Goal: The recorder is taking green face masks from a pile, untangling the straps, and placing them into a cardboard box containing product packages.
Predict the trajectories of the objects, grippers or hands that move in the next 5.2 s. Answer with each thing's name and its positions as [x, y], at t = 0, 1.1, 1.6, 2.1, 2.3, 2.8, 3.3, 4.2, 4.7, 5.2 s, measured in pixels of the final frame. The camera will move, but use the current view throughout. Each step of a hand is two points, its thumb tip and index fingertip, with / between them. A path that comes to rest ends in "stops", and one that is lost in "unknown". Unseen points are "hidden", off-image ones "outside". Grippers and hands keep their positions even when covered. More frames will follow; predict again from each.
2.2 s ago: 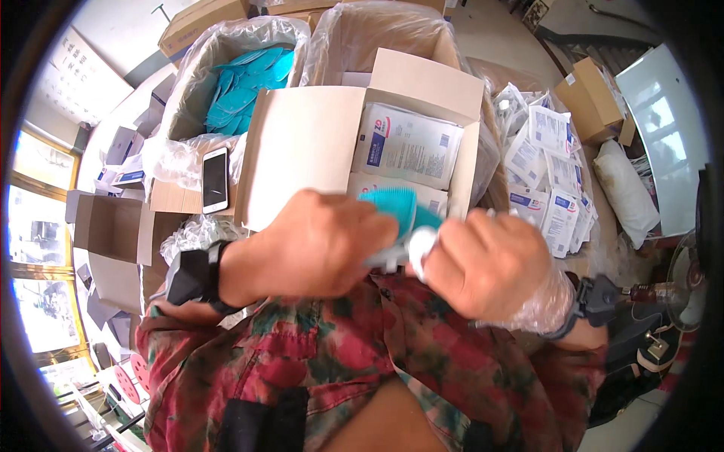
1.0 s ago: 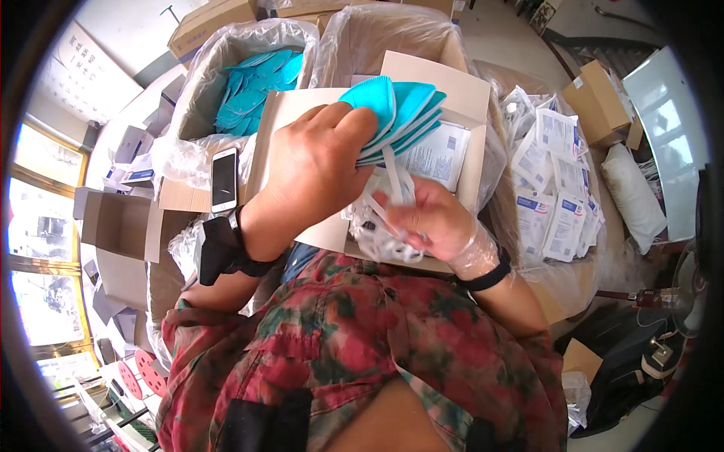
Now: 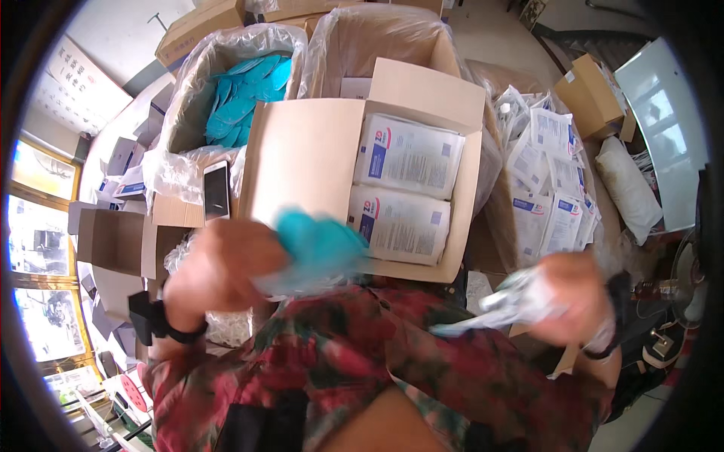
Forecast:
stack of teal face masks: [317, 246] [424, 168] [390, 170] [405, 254] [372, 307] [342, 151] [376, 173] [189, 196] [361, 137] [394, 183]
bundle of white elastic straps: [515, 303] [399, 243] [432, 263] [419, 259] [454, 349] [458, 197] [418, 269] [548, 292] [434, 184] [460, 230]
left hand: [275, 282]/[279, 256] [384, 195]/[417, 180] [347, 186]/[376, 166] [366, 270]/[387, 242] [327, 315]/[338, 305] [311, 180]/[318, 165] [348, 199]/[357, 182] [201, 235]/[188, 223] [322, 165]/[334, 153] [376, 210]/[377, 181]
right hand: [525, 305]/[523, 292] [467, 154]/[434, 146] [427, 289]/[415, 266] [427, 291]/[448, 267] [470, 373]/[484, 354] [467, 184]/[446, 176] [406, 290]/[389, 275] [538, 305]/[539, 296] [457, 170]/[431, 150] [432, 241]/[415, 212]

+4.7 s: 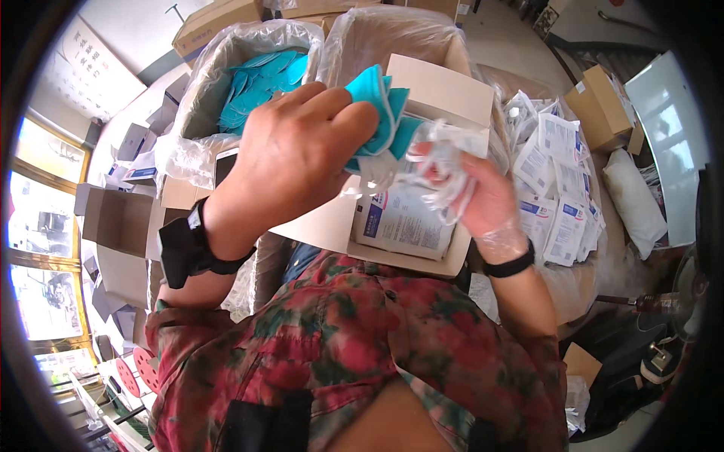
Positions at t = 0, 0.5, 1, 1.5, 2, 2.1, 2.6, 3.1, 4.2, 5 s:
stack of teal face masks: [376, 116] [403, 167] [388, 297] [292, 279] [373, 223] [372, 250] [381, 198] [387, 176] [207, 148] [240, 112]
bundle of white elastic straps: [441, 169] [464, 204] [461, 351] [552, 335] [439, 223] [444, 247] [480, 138] [435, 187] [554, 293] [499, 234]
left hand: [338, 142]/[351, 128] [385, 193]/[388, 163] [354, 318]/[348, 307] [263, 304]/[241, 289] [370, 232]/[378, 206] [376, 257]/[382, 231] [359, 235]/[357, 210] [375, 205]/[376, 179] [203, 173]/[195, 163] [224, 106]/[212, 111]
right hand: [463, 156]/[439, 139] [439, 214]/[424, 187] [460, 358]/[473, 338] [532, 355]/[545, 329] [417, 265]/[401, 222] [425, 297]/[402, 248] [463, 154]/[465, 129] [419, 217]/[419, 180] [546, 299]/[546, 265] [494, 223]/[483, 208]

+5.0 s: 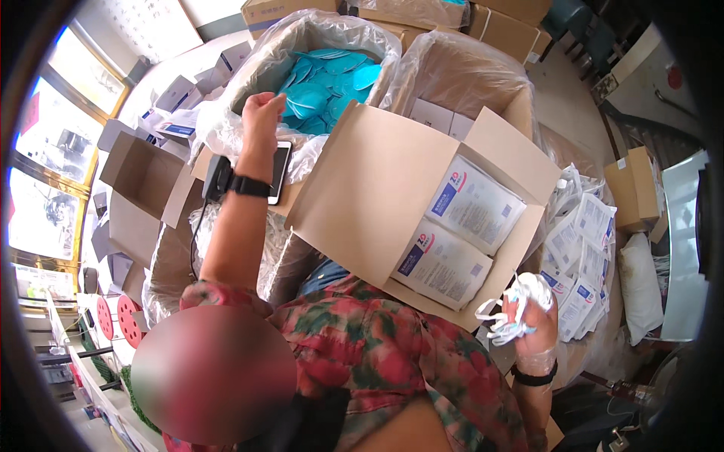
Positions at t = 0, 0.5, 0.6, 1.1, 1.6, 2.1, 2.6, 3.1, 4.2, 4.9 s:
bundle of white elastic straps: [520, 305] [447, 238] [438, 241] [324, 209] [237, 242] hidden hidden hidden hidden hidden
white printed mask packets: [443, 264] [443, 264] [443, 264] [443, 264] [435, 268] [438, 279] [455, 284] [463, 274] [477, 308] [466, 294]
left hand: [285, 97]/[271, 96] [448, 270]/[458, 215] [431, 262]/[453, 217] [318, 213]/[335, 186] [188, 237]/[177, 208] [416, 249]/[424, 221] [457, 252]/[453, 247] [467, 244]/[470, 234] [381, 171]/[377, 170] [480, 244]/[467, 257]
right hand: [526, 304]/[519, 285] [464, 248]/[430, 238] [445, 265]/[420, 249] [425, 316]/[418, 290] [442, 250]/[446, 232] [449, 272]/[455, 258] [458, 268]/[475, 264] [469, 258]/[487, 259] [487, 322]/[510, 308] [484, 279]/[490, 275]

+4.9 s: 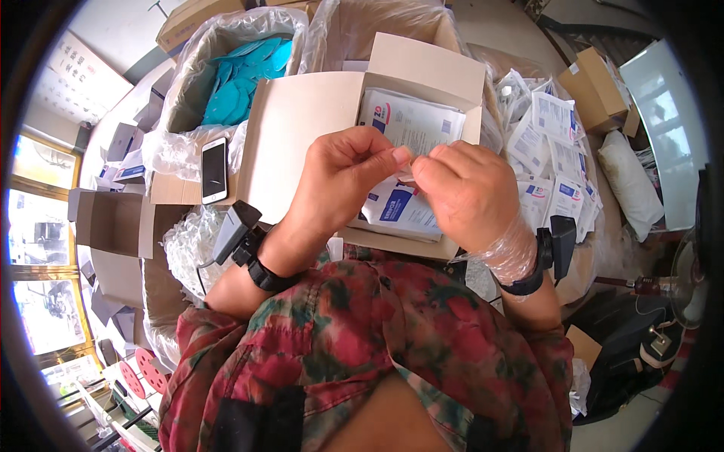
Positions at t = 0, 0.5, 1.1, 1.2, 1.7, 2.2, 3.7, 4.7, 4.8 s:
white printed mask packets: [402, 203] [386, 201] [392, 218] [432, 213] [406, 187] [413, 200] [446, 174] [540, 212] [545, 210]
teal face mask: hidden [380, 207] [397, 171] [340, 108] [308, 228] [336, 231] [316, 246] [273, 217] [272, 218]
teal face mask: hidden hidden hidden hidden hidden hidden [390, 208] [334, 138] [332, 139]
left hand: [402, 149]/[395, 168] [346, 109]/[341, 129] [353, 154]/[357, 150] [256, 101]/[266, 92] [353, 131]/[352, 139] [383, 162]/[378, 162] [373, 207]/[382, 186] [271, 123]/[275, 120] [269, 124]/[273, 122]
right hand: [420, 183]/[424, 177] [437, 261]/[439, 245] [448, 212]/[444, 205] [469, 190]/[466, 185] [406, 172]/[423, 148] [406, 188]/[417, 172] [439, 207]/[446, 200] [539, 194]/[540, 189] [547, 191]/[549, 186]

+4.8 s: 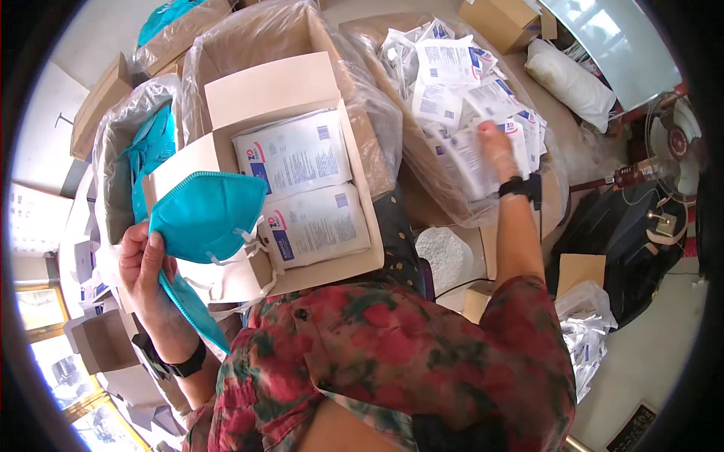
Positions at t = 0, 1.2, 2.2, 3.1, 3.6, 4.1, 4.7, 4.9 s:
white printed mask packets: [481, 156] [493, 154] [454, 175] [454, 175] hidden hidden hidden hidden
white printed mask packets: [294, 155] [294, 155] [276, 177] [261, 235] [285, 272] [288, 251] [278, 246] [299, 215]
teal face mask: [195, 311] [166, 322] [197, 305] [258, 290] [212, 257] [245, 310] [264, 290] [236, 273]
teal face mask: [209, 215] [166, 222] [192, 300] [257, 285] [212, 253] [245, 305] [264, 286] [236, 268]
left hand: [152, 235]/[155, 230] [113, 251]/[121, 238] [157, 229]/[163, 239] [232, 201]/[238, 202] [181, 198]/[189, 203] [255, 234]/[259, 228] [254, 201]/[260, 211] [220, 175]/[229, 192]
right hand: [477, 134]/[478, 128] [467, 163]/[467, 157] [284, 165]/[275, 152] [259, 221]/[258, 217] [316, 272]/[307, 258] [284, 242]/[276, 218] [285, 254]/[280, 247] [296, 297]/[279, 288]

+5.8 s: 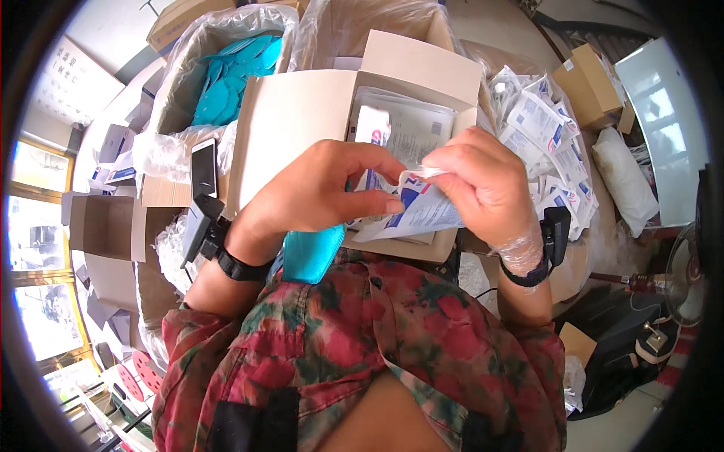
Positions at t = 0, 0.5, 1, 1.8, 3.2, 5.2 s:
white printed mask packets: [413, 206] [408, 212] [407, 217] [382, 178] [401, 206] [448, 215]
teal face mask: [310, 251] [305, 256] [306, 258] [308, 251] [288, 259] [350, 246]
teal face mask: [315, 246] [309, 251] [309, 253] [311, 246] [291, 254] [352, 241]
teal face mask: hidden hidden hidden [388, 165] hidden [412, 181]
left hand: [391, 201]/[401, 176] [382, 212]/[393, 175] [375, 203]/[393, 188] [349, 163]/[345, 165] [359, 216]/[374, 183] [394, 193]/[393, 171]
right hand: [436, 171]/[437, 164] [423, 184]/[423, 175] [410, 173]/[416, 156] [414, 191]/[419, 203] [418, 193]/[426, 175] [503, 217]/[509, 213]

